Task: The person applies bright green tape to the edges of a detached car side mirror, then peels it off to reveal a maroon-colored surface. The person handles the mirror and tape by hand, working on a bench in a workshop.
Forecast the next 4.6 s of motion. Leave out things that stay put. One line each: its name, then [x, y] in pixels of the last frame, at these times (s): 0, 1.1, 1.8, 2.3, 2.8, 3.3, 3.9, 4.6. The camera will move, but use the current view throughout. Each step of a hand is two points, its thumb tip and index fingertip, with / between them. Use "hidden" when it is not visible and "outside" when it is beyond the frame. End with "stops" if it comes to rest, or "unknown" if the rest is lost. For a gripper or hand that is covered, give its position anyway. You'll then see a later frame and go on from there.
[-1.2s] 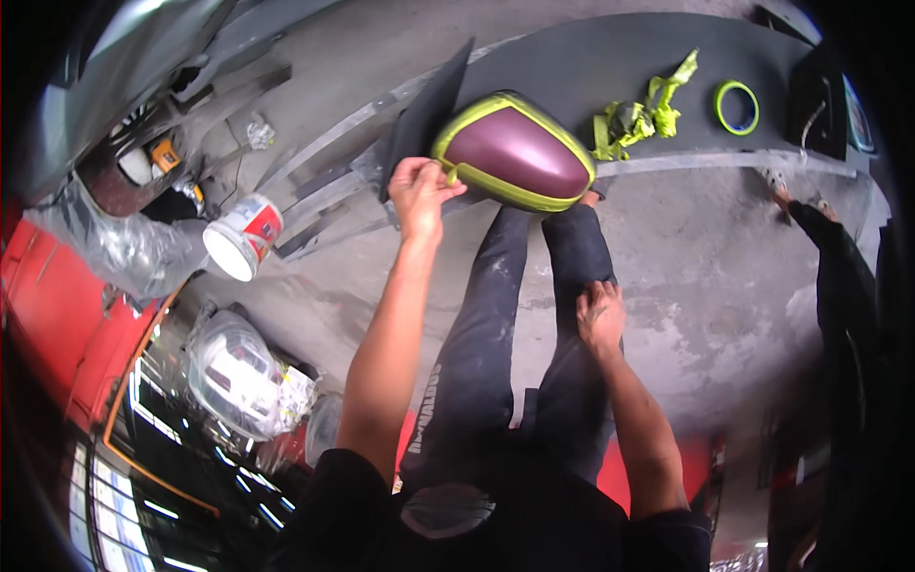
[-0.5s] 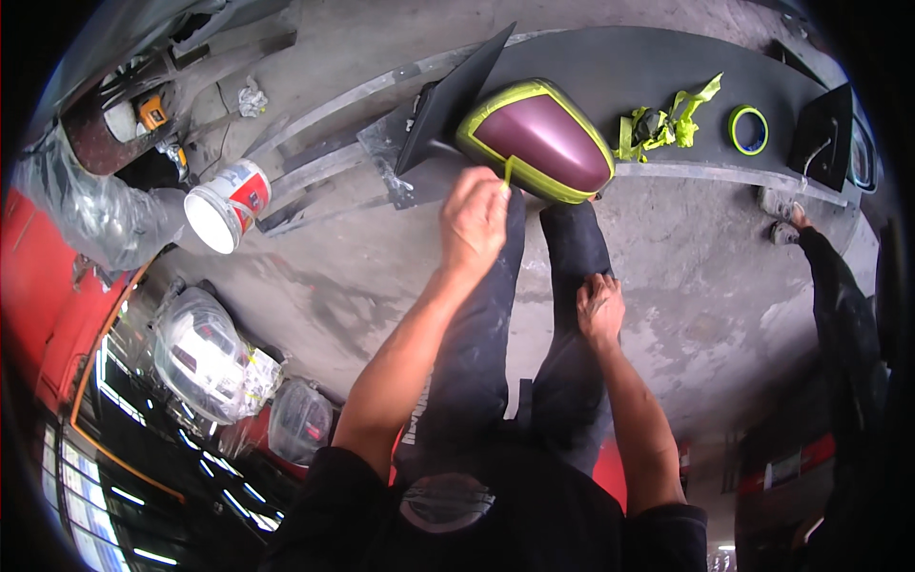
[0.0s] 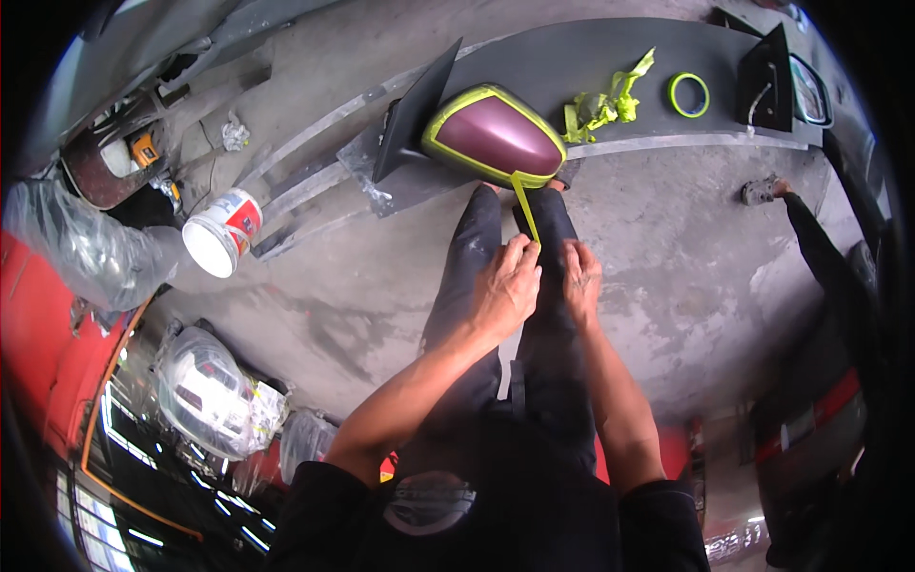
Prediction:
strip of bright green tape: [526, 210] [626, 237] [514, 340] [544, 291] [572, 241] [554, 217] [450, 202] [444, 156]
left hand: [539, 272]/[537, 249] [544, 384]/[543, 376] [459, 371]/[464, 356] [491, 399]/[485, 395] [560, 274]/[560, 237] [548, 201]/[552, 198] [428, 202]/[437, 194] [422, 157]/[422, 148]
right hand: [566, 248]/[563, 243] [632, 250]/[628, 249] [521, 365]/[519, 353] [536, 385]/[534, 377] [580, 268]/[577, 253] [582, 227]/[584, 218] [569, 188]/[570, 176] [466, 146]/[463, 135]

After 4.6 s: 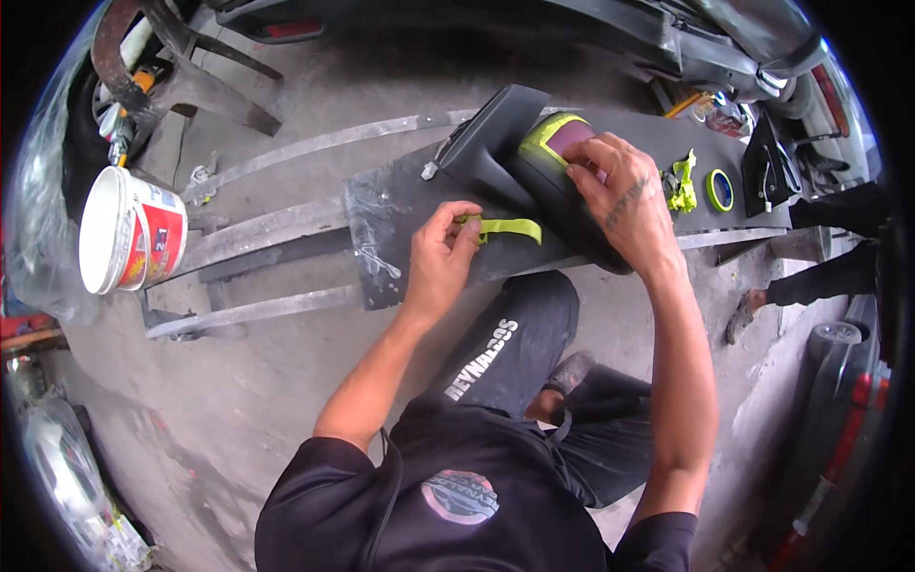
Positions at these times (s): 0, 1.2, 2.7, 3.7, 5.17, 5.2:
strip of bright green tape: [506, 227] [420, 42] [454, 65] [471, 82] [479, 78] [478, 74]
left hand: [475, 221]/[476, 212] [400, 46]/[402, 32] [437, 53]/[442, 45] [458, 64]/[457, 54] stops
right hand: [583, 172]/[579, 157] [631, 269]/[628, 259] [622, 274]/[627, 273] [624, 274]/[638, 263] [651, 258]/[659, 258] [656, 255]/[665, 255]

